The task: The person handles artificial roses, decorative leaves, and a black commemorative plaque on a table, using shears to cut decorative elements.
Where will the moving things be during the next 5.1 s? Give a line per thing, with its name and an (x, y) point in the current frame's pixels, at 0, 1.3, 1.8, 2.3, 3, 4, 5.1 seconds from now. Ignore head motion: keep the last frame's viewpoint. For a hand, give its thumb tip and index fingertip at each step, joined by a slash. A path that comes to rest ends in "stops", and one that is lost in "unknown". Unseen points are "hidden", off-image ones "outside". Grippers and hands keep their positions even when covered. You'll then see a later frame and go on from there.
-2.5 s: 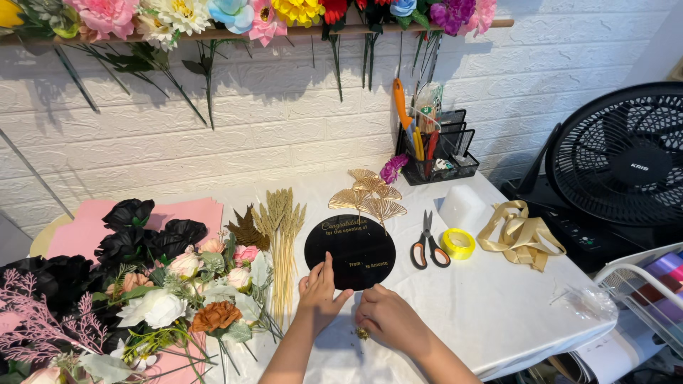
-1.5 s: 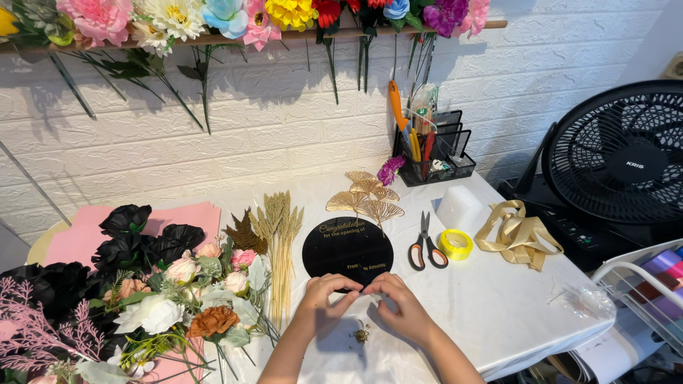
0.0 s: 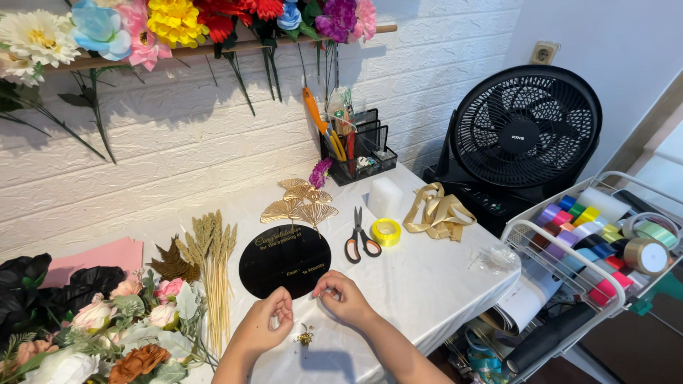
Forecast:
left hand: (286, 319)/(288, 314) (303, 326)/(301, 322) (301, 326)/(304, 325) (299, 330)/(303, 314) (298, 325)/(303, 325) (301, 295)/(282, 271) (300, 298)/(281, 270)
right hand: (324, 295)/(314, 296) (308, 267)/(306, 274) (314, 311)/(313, 316) (310, 330)/(311, 335) (316, 319)/(317, 325) (320, 275)/(307, 256) (318, 279)/(307, 264)

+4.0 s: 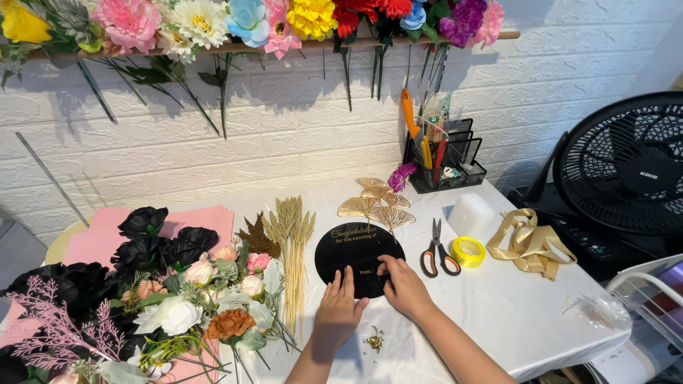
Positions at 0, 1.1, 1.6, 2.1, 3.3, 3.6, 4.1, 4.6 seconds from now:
left hand: (366, 298)/(351, 269) (364, 300)/(349, 268) (364, 289)/(352, 265) (357, 292)/(343, 268) (253, 261)/(257, 252) (187, 298)/(183, 280) (190, 303)/(179, 286) (190, 304)/(179, 288)
right hand: (389, 282)/(379, 260) (385, 285)/(376, 267) (385, 282)/(378, 265) (386, 282)/(376, 272) (372, 263)/(366, 263) (338, 263)/(329, 265) (374, 257)/(370, 259) (380, 275)/(376, 273)

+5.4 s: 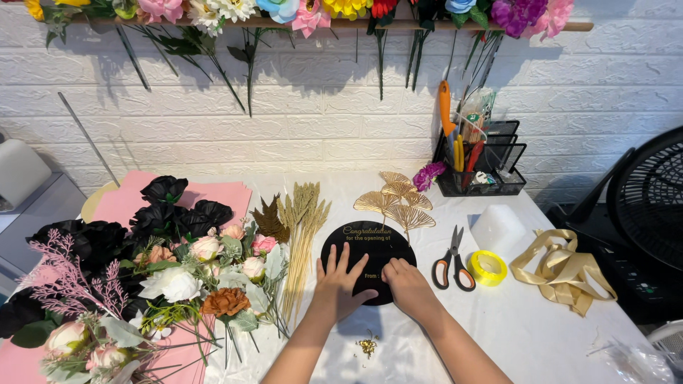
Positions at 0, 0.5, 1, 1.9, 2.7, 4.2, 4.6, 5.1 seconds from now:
right hand: (397, 280)/(388, 281) (393, 277)/(394, 286) (372, 338)/(371, 342) (399, 288)/(390, 276) (394, 293)/(393, 286) (393, 281)/(394, 284) stops

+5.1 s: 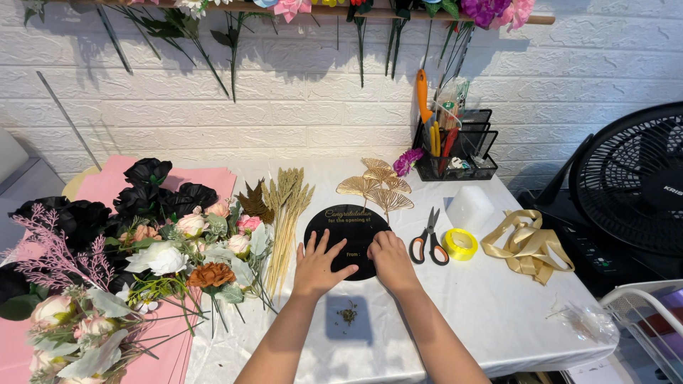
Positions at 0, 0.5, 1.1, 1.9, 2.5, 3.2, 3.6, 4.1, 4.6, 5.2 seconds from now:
right hand: (372, 254)/(375, 259) (374, 253)/(377, 259) (370, 256)/(374, 262) (357, 309)/(355, 317) (351, 311)/(352, 309) (371, 285)/(368, 289) (380, 268)/(375, 241) (381, 268)/(376, 245) stops

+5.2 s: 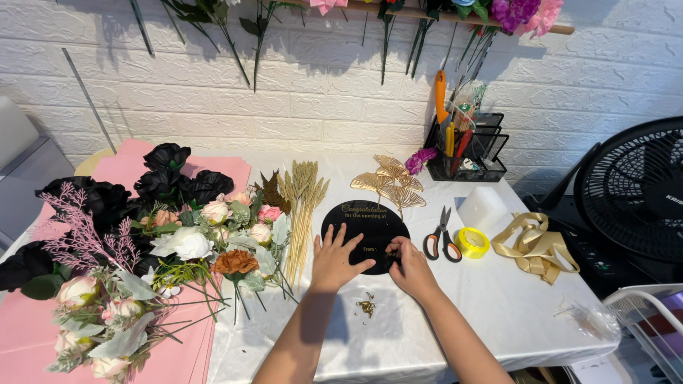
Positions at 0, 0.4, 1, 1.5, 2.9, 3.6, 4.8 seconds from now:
right hand: (394, 265)/(392, 244) (393, 267)/(387, 248) (393, 268)/(388, 248) (387, 253)/(389, 254) (396, 263)/(392, 247) stops

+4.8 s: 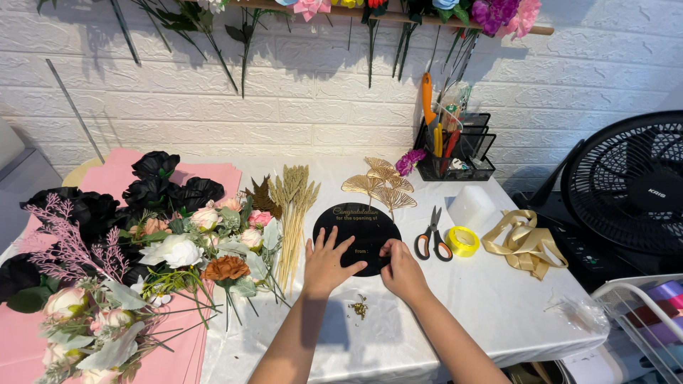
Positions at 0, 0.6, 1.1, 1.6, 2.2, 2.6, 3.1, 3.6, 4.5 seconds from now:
right hand: (387, 266)/(385, 249) (387, 267)/(386, 248) (388, 267)/(387, 245) (388, 267)/(387, 249) (389, 266)/(388, 246) (388, 267)/(383, 232) (388, 267)/(382, 228) (399, 264)/(402, 227) (395, 264)/(395, 227)

